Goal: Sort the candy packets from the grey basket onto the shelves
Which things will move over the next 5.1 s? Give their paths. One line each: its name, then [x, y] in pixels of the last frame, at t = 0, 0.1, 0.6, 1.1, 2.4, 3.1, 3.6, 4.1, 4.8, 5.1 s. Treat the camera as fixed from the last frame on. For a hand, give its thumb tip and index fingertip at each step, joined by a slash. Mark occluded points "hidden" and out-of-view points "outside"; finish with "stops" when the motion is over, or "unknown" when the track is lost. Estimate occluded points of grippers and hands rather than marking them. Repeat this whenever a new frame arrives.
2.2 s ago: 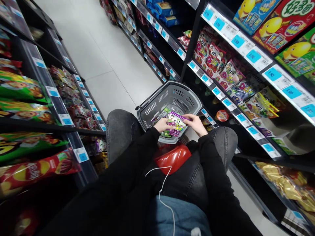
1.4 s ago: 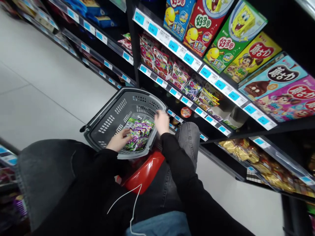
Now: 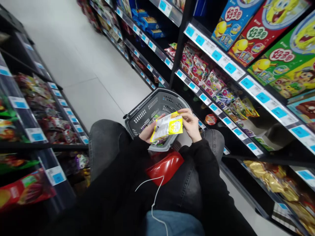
yellow candy packet: [167, 127] [165, 125] [165, 124] [166, 125] [165, 122] [167, 127] [168, 130] [165, 130] [161, 137] [160, 139]
left hand: [159, 121]/[167, 118] [160, 123]/[160, 114] [163, 126]/[159, 114] [163, 129]/[163, 122] [159, 122]/[160, 120] [158, 119]/[169, 125] [166, 134]/[168, 133] [163, 133]/[158, 133] [157, 140]/[151, 136] [158, 139]/[153, 138]
right hand: [178, 117]/[177, 118] [177, 118]/[175, 118] [171, 125]/[173, 122] [172, 126]/[172, 123] [173, 120]/[176, 113] [178, 120]/[175, 121] [176, 122]/[174, 120] [171, 122]/[170, 122] [177, 120]/[174, 120] [231, 112]/[234, 108]

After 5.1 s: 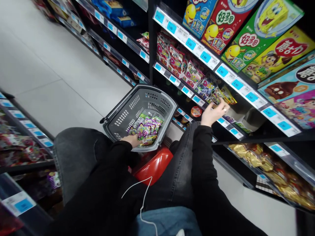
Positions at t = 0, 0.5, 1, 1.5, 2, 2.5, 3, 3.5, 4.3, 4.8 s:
yellow candy packet: [218, 98] [221, 97] [152, 127] [146, 123] [146, 126] [146, 125] [145, 122] [148, 123] [147, 135] [149, 129]
left hand: [144, 140]/[138, 140] [144, 141]/[140, 137] [142, 126]/[152, 122] [146, 128]/[143, 119] [145, 129]/[140, 126] [143, 126]/[141, 127] [139, 124]/[130, 113] [139, 125]/[144, 119] [141, 132]/[156, 137] [149, 136]/[148, 130]
right hand: [211, 103]/[214, 98] [228, 99]/[225, 98] [163, 115]/[162, 115] [154, 124]/[154, 121] [152, 125]/[150, 124] [151, 123]/[153, 126] [154, 120]/[155, 116] [156, 117]/[156, 117] [159, 128]/[156, 127] [153, 127]/[152, 125]

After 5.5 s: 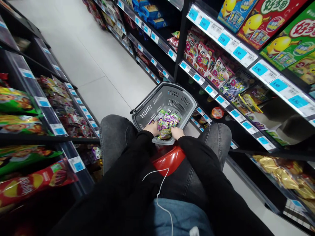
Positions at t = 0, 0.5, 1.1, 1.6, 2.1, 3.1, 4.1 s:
yellow candy packet: [243, 105] [246, 100] [217, 92] [169, 119] [169, 119] [169, 118] [166, 136]
left hand: [161, 134]/[157, 122] [164, 134]/[160, 126] [170, 121]/[172, 124] [165, 121]/[165, 111] [167, 122]/[165, 117] [165, 120]/[164, 118] [168, 131]/[174, 131]
right hand: [172, 131]/[171, 131] [246, 103]/[247, 103] [233, 94]/[228, 94] [181, 112]/[176, 113] [174, 119]/[172, 118] [175, 116]/[176, 117] [172, 122]/[171, 124]

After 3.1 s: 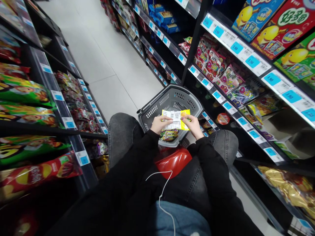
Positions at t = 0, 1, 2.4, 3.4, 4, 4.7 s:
yellow candy packet: [176, 120] [172, 137] [170, 133] [171, 136] stops
yellow candy packet: [256, 110] [256, 110] [256, 110] [175, 113] [178, 117] [175, 119]
left hand: [172, 121]/[171, 120] [175, 133]/[180, 133] [170, 138]/[167, 134] [166, 111]/[176, 115] [172, 121]/[171, 110] [171, 121]/[167, 119]
right hand: [183, 119]/[183, 120] [180, 125]/[178, 126] [182, 121]/[181, 122] [191, 112]/[188, 113] [185, 117]/[184, 112] [181, 121]/[178, 119]

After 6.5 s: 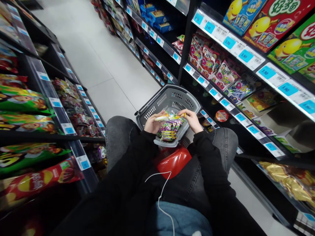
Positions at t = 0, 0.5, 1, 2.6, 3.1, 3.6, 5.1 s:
yellow candy packet: [169, 118] [171, 119] [169, 119] [168, 134] stops
yellow candy packet: hidden hidden hidden [257, 100] [253, 103] hidden [174, 120]
left hand: [160, 119]/[159, 118] [163, 116]/[165, 114] [159, 112]/[162, 113] [160, 116]/[163, 116] [162, 118]/[165, 118] [166, 119]/[168, 119] [172, 123]/[169, 117]
right hand: [182, 115]/[179, 116] [183, 118]/[179, 121] [176, 115]/[175, 117] [245, 100]/[248, 98] [261, 99]/[265, 99] unknown

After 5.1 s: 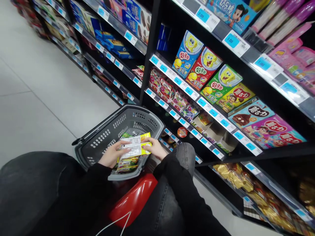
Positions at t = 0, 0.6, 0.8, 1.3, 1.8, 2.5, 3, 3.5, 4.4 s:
yellow candy packet: [135, 146] [133, 147] [136, 147] [130, 149] [133, 153] [135, 146] [135, 143] [137, 145] [134, 146]
left hand: [133, 151]/[129, 145] [131, 150]/[127, 150] [132, 150]/[128, 150] [128, 151]/[128, 146] [129, 157]/[134, 152] [129, 153]/[135, 145] [126, 145]/[128, 142] [132, 153]/[131, 151] [130, 151]/[131, 146]
right hand: [140, 148]/[140, 144] [144, 148]/[139, 148] [145, 143]/[141, 148] [135, 151]/[137, 154] [138, 147]/[140, 151] [140, 144]/[143, 146] [146, 142]/[147, 140] [149, 141]/[150, 139] [144, 143]/[146, 139]

